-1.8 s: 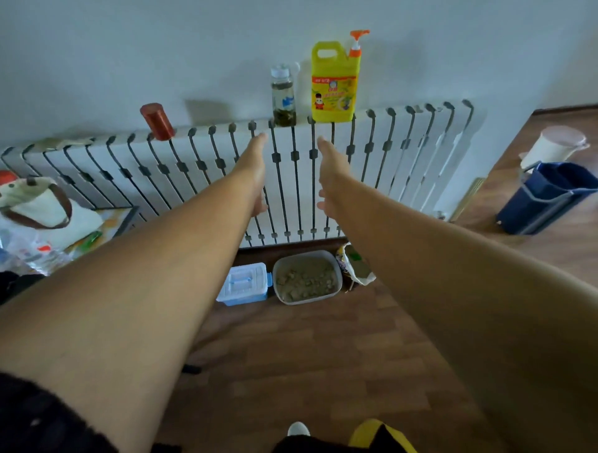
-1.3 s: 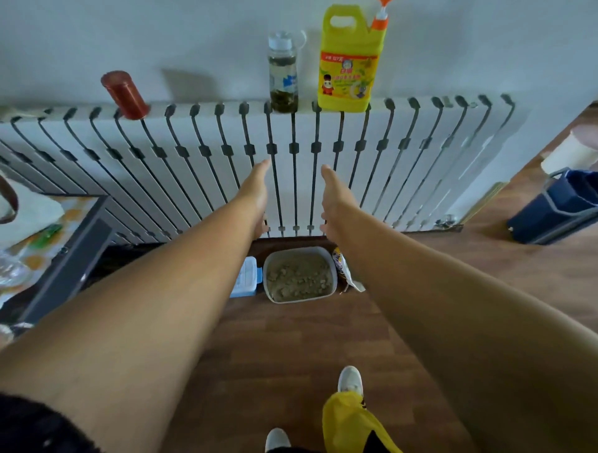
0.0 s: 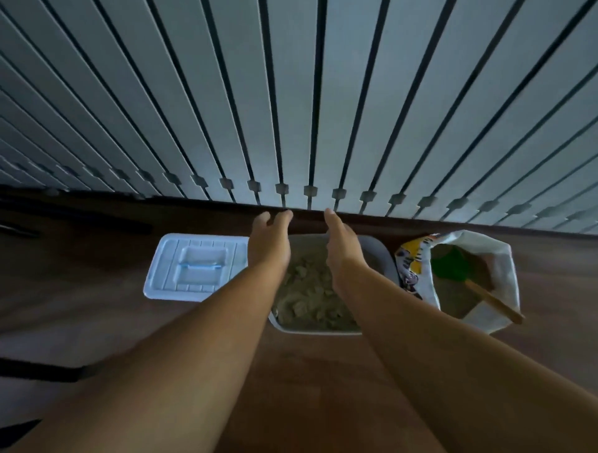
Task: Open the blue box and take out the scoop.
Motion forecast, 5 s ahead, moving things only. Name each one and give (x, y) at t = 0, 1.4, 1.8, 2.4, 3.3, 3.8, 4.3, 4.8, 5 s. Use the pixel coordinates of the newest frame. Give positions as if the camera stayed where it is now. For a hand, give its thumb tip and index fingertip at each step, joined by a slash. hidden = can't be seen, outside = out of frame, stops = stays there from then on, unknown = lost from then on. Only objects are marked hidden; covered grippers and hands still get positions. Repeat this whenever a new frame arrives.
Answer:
white box lid with blue handle: (199, 267) (199, 267) (201, 278) (210, 281) (201, 326) (208, 324) stops
white slotted litter scoop: hidden hidden hidden hidden (233, 287) (233, 287) (239, 278) (236, 273) (238, 280)
left hand: (285, 210)/(273, 213) (250, 290)/(231, 273) (254, 288)/(239, 273) (230, 263)/(232, 259) (225, 311)/(231, 304) (219, 287)/(222, 289) (243, 282)/(234, 287) (241, 274)/(221, 277) (243, 291)/(227, 285)
right hand: (328, 210)/(327, 222) (246, 274)/(243, 281) (247, 279)/(247, 285) (249, 286)/(248, 280) (234, 311)/(235, 308) (238, 299)/(247, 291) (247, 293)/(245, 288) (252, 289)/(251, 283) (258, 286)/(256, 281)

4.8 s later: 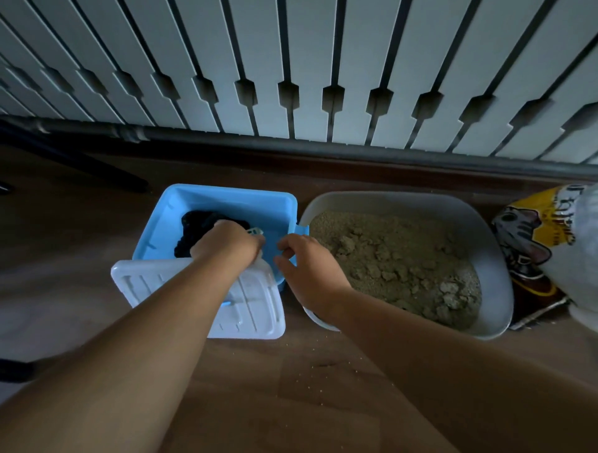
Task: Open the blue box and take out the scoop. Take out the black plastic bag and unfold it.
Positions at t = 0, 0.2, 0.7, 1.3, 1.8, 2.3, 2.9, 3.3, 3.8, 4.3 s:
white box lid with blue handle: (207, 300) (207, 300) (207, 300) (207, 312) (212, 307) stops
white slotted litter scoop: (255, 234) (258, 245) (259, 247) (255, 241) (276, 242) (312, 194) (465, 300) (458, 282) (431, 287) (459, 286)
black plastic bag: (206, 229) (206, 229) (206, 229) (206, 229) (206, 229) (206, 229) (206, 229) (206, 229) (206, 229) (245, 238)
left hand: (261, 235)/(232, 241) (265, 261)/(241, 253) (257, 261)/(242, 252) (244, 247)/(238, 250) (261, 230)/(260, 245) (343, 250)/(319, 218) (389, 289)/(364, 283) (401, 291)/(383, 257) (305, 222)/(296, 202) (244, 252)/(229, 235)
right hand: (279, 254)/(278, 246) (289, 250)/(285, 244) (291, 252)/(289, 249) (267, 293)/(274, 300) (294, 227)/(279, 252) (324, 236)/(315, 246) (482, 336)/(476, 325) (475, 299)/(476, 280) (370, 247)/(377, 259) (300, 251)/(302, 223)

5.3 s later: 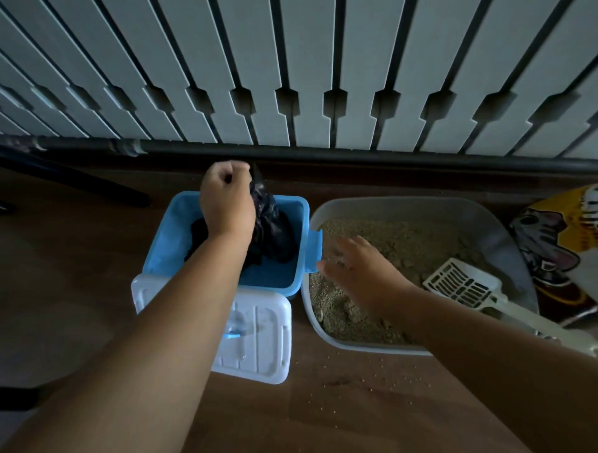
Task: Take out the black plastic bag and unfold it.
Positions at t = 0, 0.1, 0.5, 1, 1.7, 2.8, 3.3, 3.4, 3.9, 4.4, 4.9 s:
black plastic bag: (266, 222) (278, 212) (325, 230) (407, 277) (396, 298) (394, 302) (365, 385) (369, 400) (398, 427) (414, 452) (402, 415)
left hand: (240, 167)/(247, 166) (266, 163)/(275, 159) (416, 284)/(424, 278) (401, 284)/(365, 220) (364, 279)/(364, 268) (342, 264)/(349, 282) (355, 349)/(346, 365) (351, 349)/(341, 359) (322, 398)/(320, 391) (431, 424)/(437, 425) (374, 398)/(373, 354)
right hand: (316, 261)/(317, 254) (325, 238)/(322, 246) (369, 219)/(357, 235) (444, 255)/(423, 255) (445, 251)/(433, 264) (458, 311)/(433, 300) (446, 405)/(424, 411) outside outside/(432, 400) (437, 432)/(431, 389) outside/(433, 378)

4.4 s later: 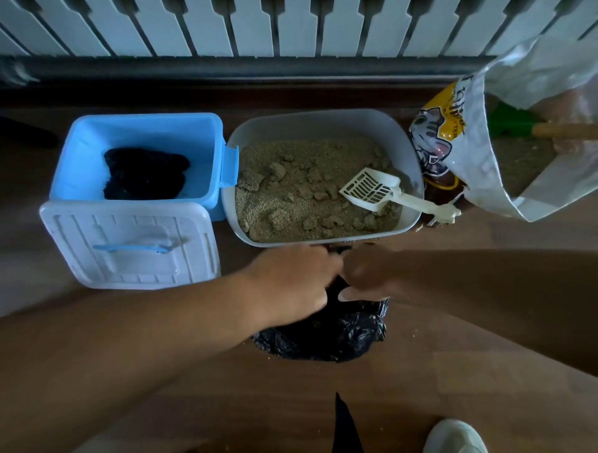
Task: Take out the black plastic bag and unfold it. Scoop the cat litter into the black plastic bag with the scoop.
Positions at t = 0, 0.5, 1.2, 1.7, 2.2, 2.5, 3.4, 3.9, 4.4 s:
white slotted litter scoop: (388, 193) (388, 193) (388, 193) (388, 193) (388, 193) (388, 193) (367, 190) (376, 196) (389, 162)
black plastic bag: (322, 316) (323, 299) (336, 315) (333, 334) (338, 333) (345, 333) (341, 326) stops
left hand: (320, 280)/(322, 277) (295, 287)/(295, 254) (310, 346)/(333, 280) (317, 368)/(333, 299) (322, 353)/(335, 296) (333, 292)/(332, 276) (317, 259)/(309, 283) (325, 245)/(322, 264) (308, 229)/(318, 244)
right hand: (340, 297)/(340, 272) (375, 323)/(343, 264) (395, 335)/(341, 287) (384, 333)/(350, 294) (392, 346)/(362, 316) (371, 293)/(353, 276) (388, 205)/(381, 185) (408, 212)/(407, 203) (424, 165)/(418, 159)

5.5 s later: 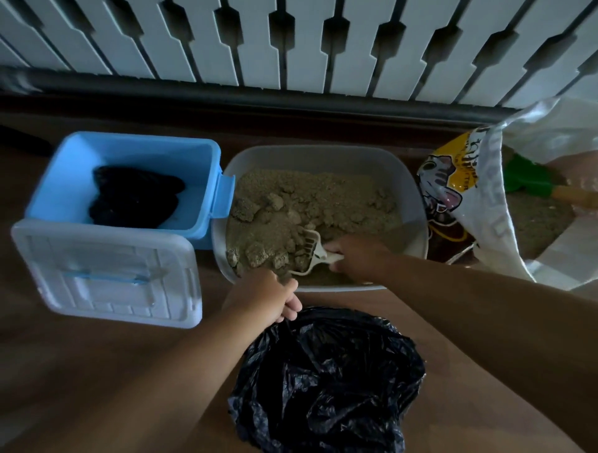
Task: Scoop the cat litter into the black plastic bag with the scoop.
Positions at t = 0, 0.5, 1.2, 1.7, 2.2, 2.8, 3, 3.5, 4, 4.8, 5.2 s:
white slotted litter scoop: (316, 253) (316, 252) (357, 272) (341, 304) (323, 337) (310, 367) (314, 359) (355, 326) (339, 260) (301, 250) (301, 255)
black plastic bag: (327, 383) (331, 381) (331, 411) (320, 405) (308, 404) (312, 390) (314, 384) (320, 387) (322, 381) stops
left hand: (293, 280)/(299, 308) (284, 292)/(286, 301) (274, 379)/(251, 343) (251, 346)/(231, 332) (239, 329)/(240, 328) (255, 330)/(254, 337) (256, 330)/(251, 334) (262, 324)/(247, 337) (262, 323)/(253, 338) (251, 283)/(259, 297) (247, 278)/(259, 292)
right hand: (329, 267)/(318, 250) (331, 267)/(325, 247) (390, 311)/(377, 289) (378, 345)/(361, 308) (365, 374)/(343, 341) (366, 380)/(349, 373) (377, 371)/(360, 370) (391, 325)/(352, 310) (377, 275)/(358, 249) (315, 254)/(306, 239) (309, 269)/(305, 249)

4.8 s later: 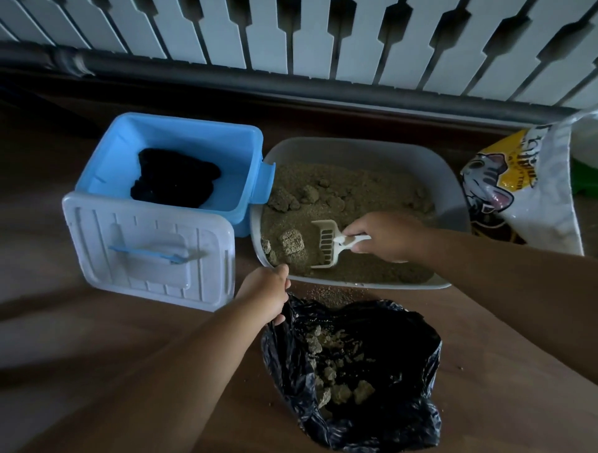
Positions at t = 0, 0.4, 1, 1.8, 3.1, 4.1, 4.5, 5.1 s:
white slotted litter scoop: (334, 244) (333, 249) (383, 257) (387, 313) (363, 328) (356, 163) (316, 176) (330, 191)
black plastic bag: (355, 372) (352, 375) (346, 374) (340, 377) (335, 381) (338, 364) stops
left hand: (284, 273)/(292, 287) (282, 266)/(291, 282) (294, 335)/(266, 320) (255, 359)/(262, 364) (300, 326)/(284, 332) (255, 275)/(254, 260) (261, 266)/(255, 271) (257, 277)/(252, 262)
right hand: (352, 248)/(342, 232) (344, 262)/(339, 242) (421, 283)/(413, 257) (431, 336)/(413, 305) (435, 332)/(406, 324) (407, 170)/(392, 167) (346, 199)/(340, 192) (368, 212)/(356, 208)

